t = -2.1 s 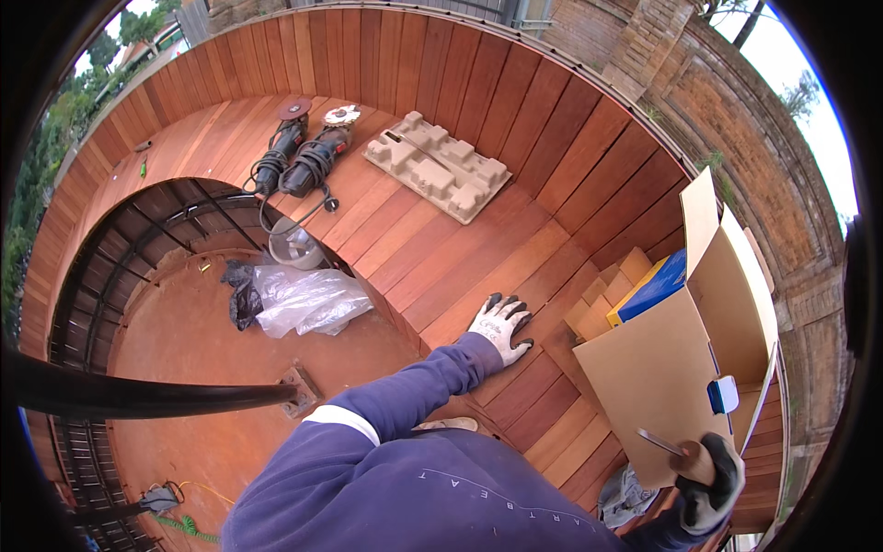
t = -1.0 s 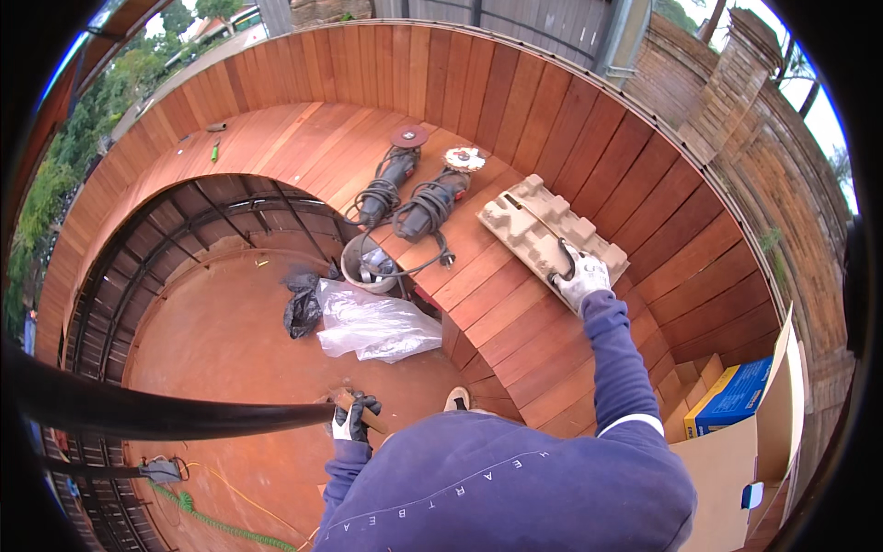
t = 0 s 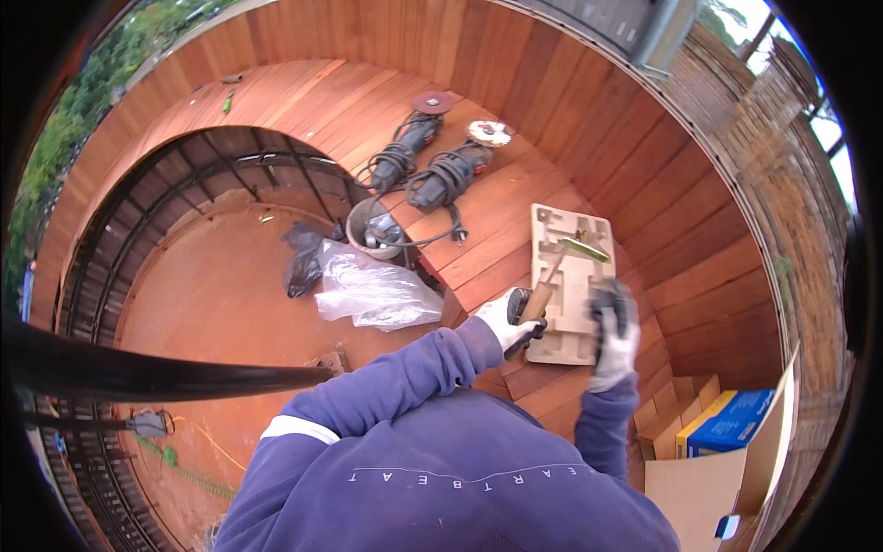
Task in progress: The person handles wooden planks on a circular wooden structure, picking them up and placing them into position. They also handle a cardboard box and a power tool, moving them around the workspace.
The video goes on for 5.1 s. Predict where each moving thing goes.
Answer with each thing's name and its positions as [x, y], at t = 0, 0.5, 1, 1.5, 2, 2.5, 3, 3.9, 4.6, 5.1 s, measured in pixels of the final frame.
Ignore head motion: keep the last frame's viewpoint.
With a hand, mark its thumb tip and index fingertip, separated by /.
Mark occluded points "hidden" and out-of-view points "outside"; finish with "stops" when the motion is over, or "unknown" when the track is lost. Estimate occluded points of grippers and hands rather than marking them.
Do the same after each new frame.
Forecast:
molded cardboard packaging tray: [570, 284] [562, 283] [518, 355] hidden hidden hidden hidden hidden hidden hidden
left hand: [534, 321]/[530, 298] [406, 382]/[408, 382] [316, 472]/[323, 468] [288, 534]/[293, 526] [236, 501]/[242, 496] [258, 502]/[264, 503] [155, 459]/[158, 458] [139, 420]/[141, 417] [130, 402]/[133, 399] [126, 384]/[131, 381]
right hand: [609, 309]/[620, 289] [591, 275]/[608, 246] [346, 355]/[329, 334] [391, 409]/[400, 408] [237, 413]/[242, 415] [238, 367]/[243, 367] [157, 354]/[160, 355] [113, 324]/[115, 325] [110, 342]/[110, 337] [100, 386]/[103, 386]

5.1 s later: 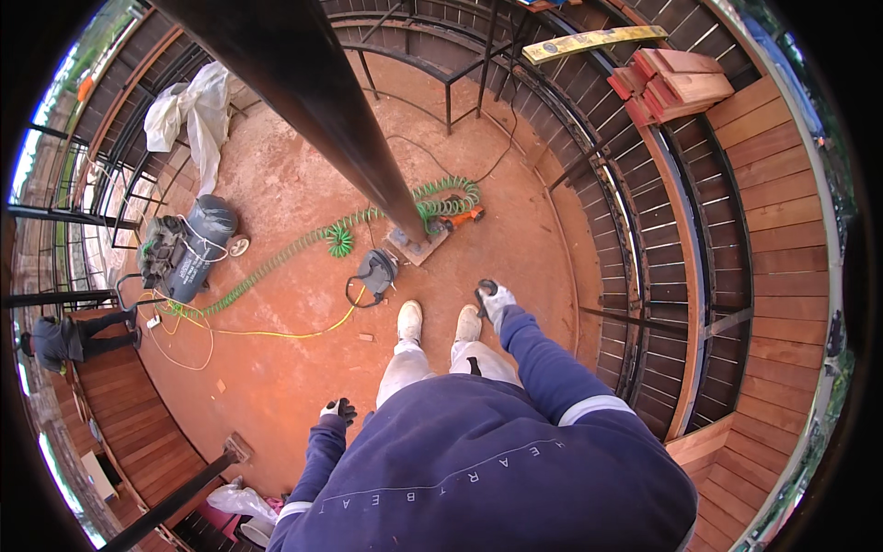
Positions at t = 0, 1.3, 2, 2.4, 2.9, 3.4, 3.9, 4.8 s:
grey patterned sling bag: [377, 272] [377, 272] [363, 291] [372, 297] [388, 301] [394, 305] [394, 303] [376, 305]
left hand: [344, 397]/[348, 398] [365, 314]/[367, 310] [364, 273]/[364, 274] [370, 267]/[371, 264] [384, 274]/[387, 266] [386, 275]/[390, 263] [384, 274]/[386, 264] [368, 309]/[374, 299]
right hand: [483, 290]/[487, 285] [402, 263]/[408, 261] [398, 273]/[403, 272] [397, 267]/[399, 263] [400, 270]/[400, 266] [397, 265]/[401, 259] [401, 273]/[404, 259] [395, 284]/[391, 263]

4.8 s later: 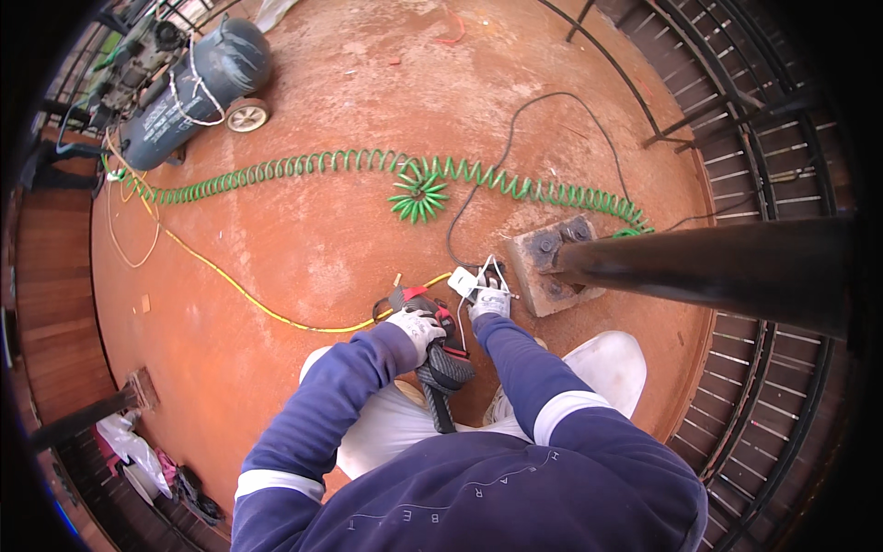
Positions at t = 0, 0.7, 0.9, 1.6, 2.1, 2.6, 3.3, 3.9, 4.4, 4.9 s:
grey patterned sling bag: [441, 357] outside outside hidden hidden hidden hidden hidden [37, 387] hidden
white extension socket with charger: [468, 283] [253, 482] hidden hidden hidden hidden hidden hidden hidden hidden
left hand: [418, 353]/[437, 339] outside outside unknown
right hand: [465, 310]/[476, 273] [329, 534]/[242, 463] unknown

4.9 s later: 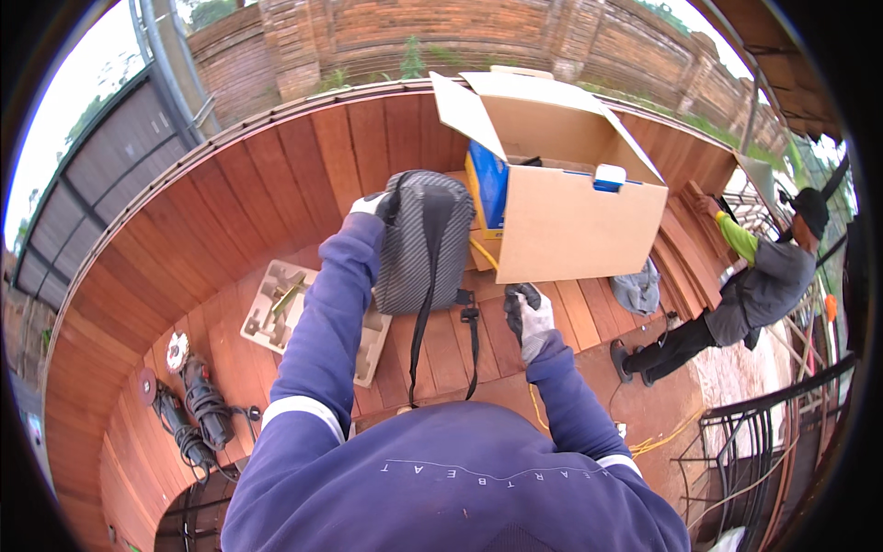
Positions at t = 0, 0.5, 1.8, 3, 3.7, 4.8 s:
grey patterned sling bag: [422, 243] [407, 263] [428, 254] [445, 283] [428, 268] [516, 328]
yellow extension cable: [484, 254] [478, 276] [502, 288] hidden [653, 434] [653, 434]
left hand: [395, 198]/[396, 199] [357, 235]/[370, 223] [391, 260]/[380, 250] [406, 300]/[398, 279] [431, 368]/[437, 348] [592, 219]/[583, 203]
right hand: [515, 293]/[508, 292] [510, 308]/[499, 295] [520, 343]/[529, 313] [499, 309]/[508, 274] [453, 308]/[467, 269] [605, 504]/[610, 502]

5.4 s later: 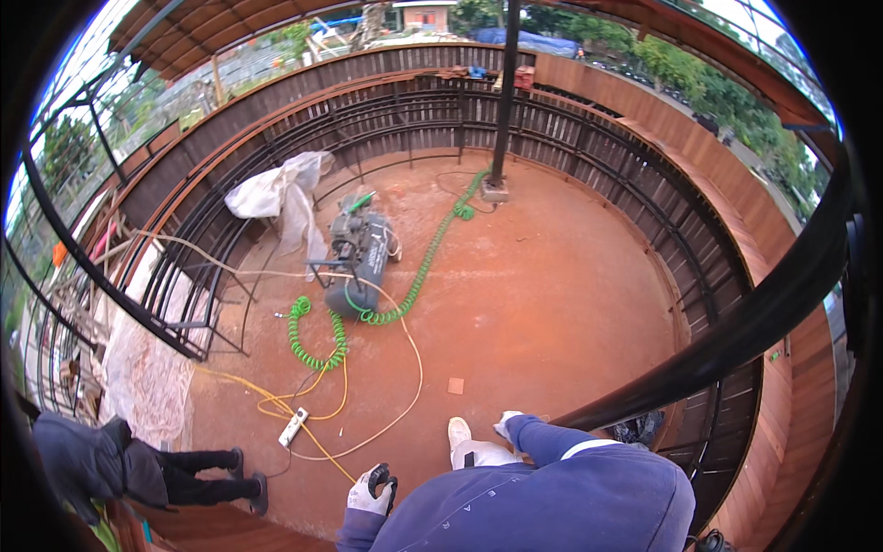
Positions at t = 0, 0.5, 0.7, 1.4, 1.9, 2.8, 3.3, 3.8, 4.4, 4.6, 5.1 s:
hand saw with red handle: hidden [649, 135] [649, 135] [649, 135] [649, 135] [649, 135] [651, 136] [653, 122] [659, 151] [678, 163] [732, 224]
left hand: [392, 485]/[382, 469] [464, 326]/[466, 314] [431, 348]/[427, 349] [462, 228]/[461, 233] [508, 229]/[506, 230] [555, 169]/[550, 173] [563, 175]/[561, 177] [590, 154]/[590, 158] [658, 160]/[661, 168] [677, 168]/[679, 175] [732, 214]/[731, 215]
right hand: [493, 428]/[502, 424] [519, 404]/[523, 407] [528, 330]/[531, 335] [570, 297]/[568, 307] [597, 282]/[599, 291] [634, 152]/[642, 145] [642, 151]/[648, 145] [652, 136]/[657, 131] [645, 152]/[651, 159] [651, 169]/[657, 176] [624, 243]/[618, 245]

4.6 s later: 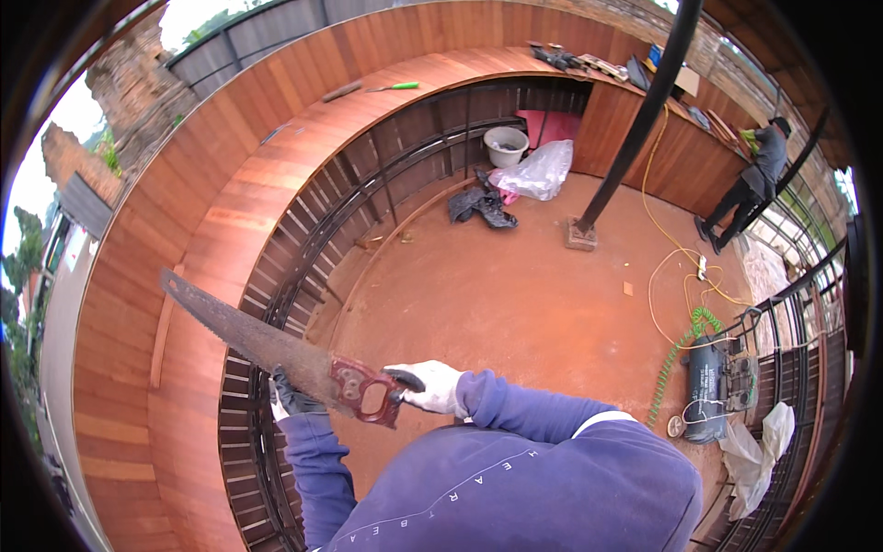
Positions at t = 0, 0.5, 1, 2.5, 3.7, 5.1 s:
hand saw with red handle: [292, 356] [252, 216] [308, 171] hidden [506, 45] [759, 268]
left hand: [278, 370]/[281, 359] [227, 228]/[228, 232] [289, 176]/[284, 183] [355, 149]/[342, 137] [498, 9]/[503, 3] [743, 215]/[742, 215]
right hand: [398, 395]/[387, 372] [487, 332]/[490, 338] [486, 336]/[487, 340] [492, 228]/[494, 241] [539, 185]/[549, 191] [749, 281]/[751, 285]

